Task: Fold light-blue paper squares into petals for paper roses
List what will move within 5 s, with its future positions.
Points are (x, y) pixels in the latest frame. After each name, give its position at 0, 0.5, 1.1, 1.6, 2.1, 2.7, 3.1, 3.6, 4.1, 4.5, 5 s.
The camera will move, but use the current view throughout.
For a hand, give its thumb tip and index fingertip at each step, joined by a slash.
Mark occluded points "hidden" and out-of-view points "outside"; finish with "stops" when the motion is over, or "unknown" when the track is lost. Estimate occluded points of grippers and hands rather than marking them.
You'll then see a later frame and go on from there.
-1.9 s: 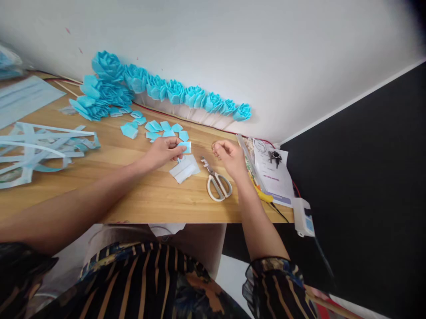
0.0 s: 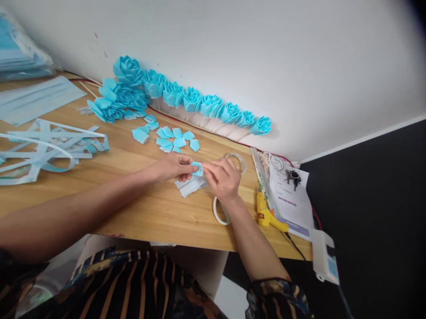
folded light-blue paper petal: (197, 168) (196, 168) (195, 167) (193, 165) (195, 171) (199, 161) (202, 162) (200, 163) (203, 162) (202, 164) (196, 151)
left hand: (200, 171)/(192, 174) (201, 172)/(192, 173) (200, 170)/(192, 172) (194, 159)/(192, 166) (199, 167)/(194, 171) (199, 165)/(191, 168) (199, 162)/(192, 170) (200, 163)/(193, 166) (202, 166)/(196, 167) (203, 168)/(196, 169) (198, 158)/(191, 163)
right hand: (206, 168)/(200, 166) (205, 168)/(198, 166) (202, 169)/(196, 168) (206, 169)/(194, 164) (201, 170)/(199, 152) (204, 168)/(201, 152) (203, 169)/(201, 153) (204, 167)/(203, 151) (203, 168)/(203, 152) (207, 167)/(204, 151) (227, 161)/(223, 160)

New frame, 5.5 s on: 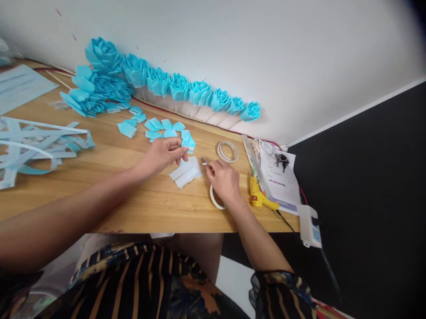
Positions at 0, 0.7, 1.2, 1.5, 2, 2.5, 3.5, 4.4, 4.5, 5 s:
folded light-blue paper petal: (188, 144) (193, 147) (195, 157) (195, 160) (195, 159) (193, 159) (195, 157) (192, 146) (193, 145) (196, 150)
left hand: (191, 149)/(185, 158) (192, 151)/(188, 162) (193, 159)/(187, 170) (194, 163)/(186, 173) (193, 161)/(186, 172) (195, 160)/(182, 170) (195, 160)/(187, 165) (192, 151)/(182, 158) (191, 149)/(186, 156) (193, 156)/(187, 161)
right hand: (208, 167)/(207, 169) (216, 162)/(213, 164) (205, 157)/(201, 155) (204, 159)/(200, 158) (203, 161)/(199, 158) (200, 162)/(194, 160) (199, 155)/(197, 142) (193, 149)/(192, 140) stops

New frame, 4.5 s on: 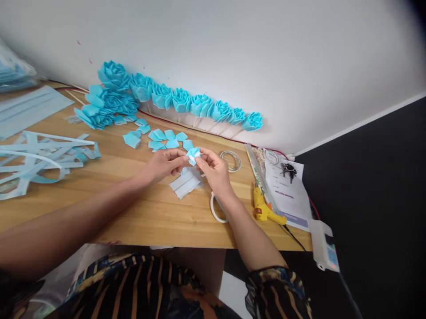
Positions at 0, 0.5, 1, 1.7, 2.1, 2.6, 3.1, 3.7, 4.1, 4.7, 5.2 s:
folded light-blue paper petal: (193, 156) (196, 161) (191, 157) (191, 159) (191, 159) (191, 159) (192, 163) (193, 159) (167, 130) (148, 135) (132, 139)
left hand: (190, 160)/(185, 166) (193, 166)/(187, 171) (191, 162)/(184, 167) (192, 162)/(186, 163) (189, 158)/(184, 166) (193, 166)/(185, 168) (193, 168)/(186, 169) (190, 161)/(185, 163) (167, 132)/(162, 131) (167, 136)/(169, 126) (186, 164)/(192, 159)
right hand: (195, 158)/(194, 149) (194, 159)/(194, 149) (203, 153)/(197, 147) (193, 161)/(193, 148) (195, 159)/(193, 149) (195, 159)/(194, 150) (197, 158)/(197, 148) (201, 155)/(199, 148) (236, 140)/(235, 132) (202, 163)/(195, 158) (188, 181)/(188, 169)

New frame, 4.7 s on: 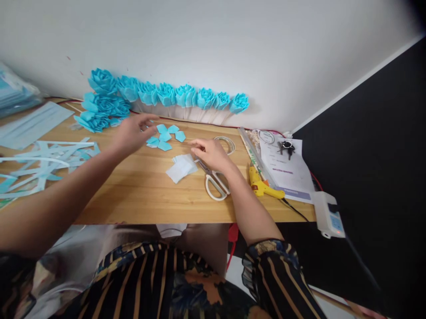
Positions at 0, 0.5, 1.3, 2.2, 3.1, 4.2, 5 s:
folded light-blue paper petal: (140, 130) (126, 135) stops
pale blue and white paper square: (182, 167) (179, 169) (194, 140) (181, 155) (176, 144) (180, 156) (173, 142)
left hand: (157, 128)/(158, 120) (179, 152)/(185, 148) (182, 165)/(181, 167) (183, 161)/(182, 164) (177, 145)/(179, 149) (183, 156)/(183, 160) (178, 145)/(178, 145)
right hand: (193, 150)/(187, 146) (183, 168)/(181, 158) (200, 136)/(200, 135) (181, 153)/(179, 133) (194, 140)/(187, 126) (181, 153)/(179, 133) (193, 141)/(187, 130)

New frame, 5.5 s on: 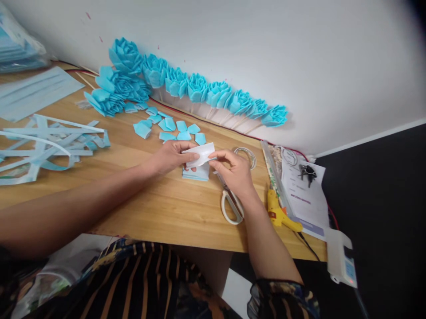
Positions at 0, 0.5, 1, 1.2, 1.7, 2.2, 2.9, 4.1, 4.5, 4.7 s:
left hand: (202, 157)/(202, 156) (203, 159)/(204, 158) (205, 155)/(206, 153) (203, 162)/(206, 145) (201, 162)/(208, 147) (204, 157)/(197, 167) (202, 155)/(197, 164) (202, 159)/(197, 168) stops
right hand: (209, 161)/(207, 158) (209, 159)/(210, 161) (210, 159)/(211, 146) (209, 159)/(210, 146) (205, 163)/(206, 143) (208, 159)/(212, 140) (208, 159)/(210, 140) (207, 160)/(208, 160) (209, 158)/(211, 148) (209, 157)/(211, 142)

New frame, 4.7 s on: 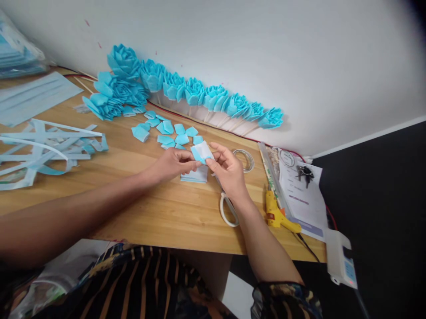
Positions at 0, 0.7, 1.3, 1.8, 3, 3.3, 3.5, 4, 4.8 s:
pale blue and white paper square: (202, 153) (206, 158) (204, 164) (204, 159) (201, 147) stops
left hand: (202, 164)/(194, 170) (201, 160)/(194, 167) (201, 162)/(194, 171) (200, 157)/(197, 164) (202, 152)/(200, 163) (200, 156)/(196, 167) (199, 156)/(195, 168) (200, 157)/(199, 167) (199, 155)/(195, 167)
right hand: (207, 159)/(209, 145) (202, 162)/(203, 154) (206, 160)/(204, 159) (207, 158)/(204, 160) (207, 161)/(203, 161) (204, 163)/(201, 160) (203, 163)/(200, 163) (207, 159)/(208, 161) (201, 164)/(198, 164)

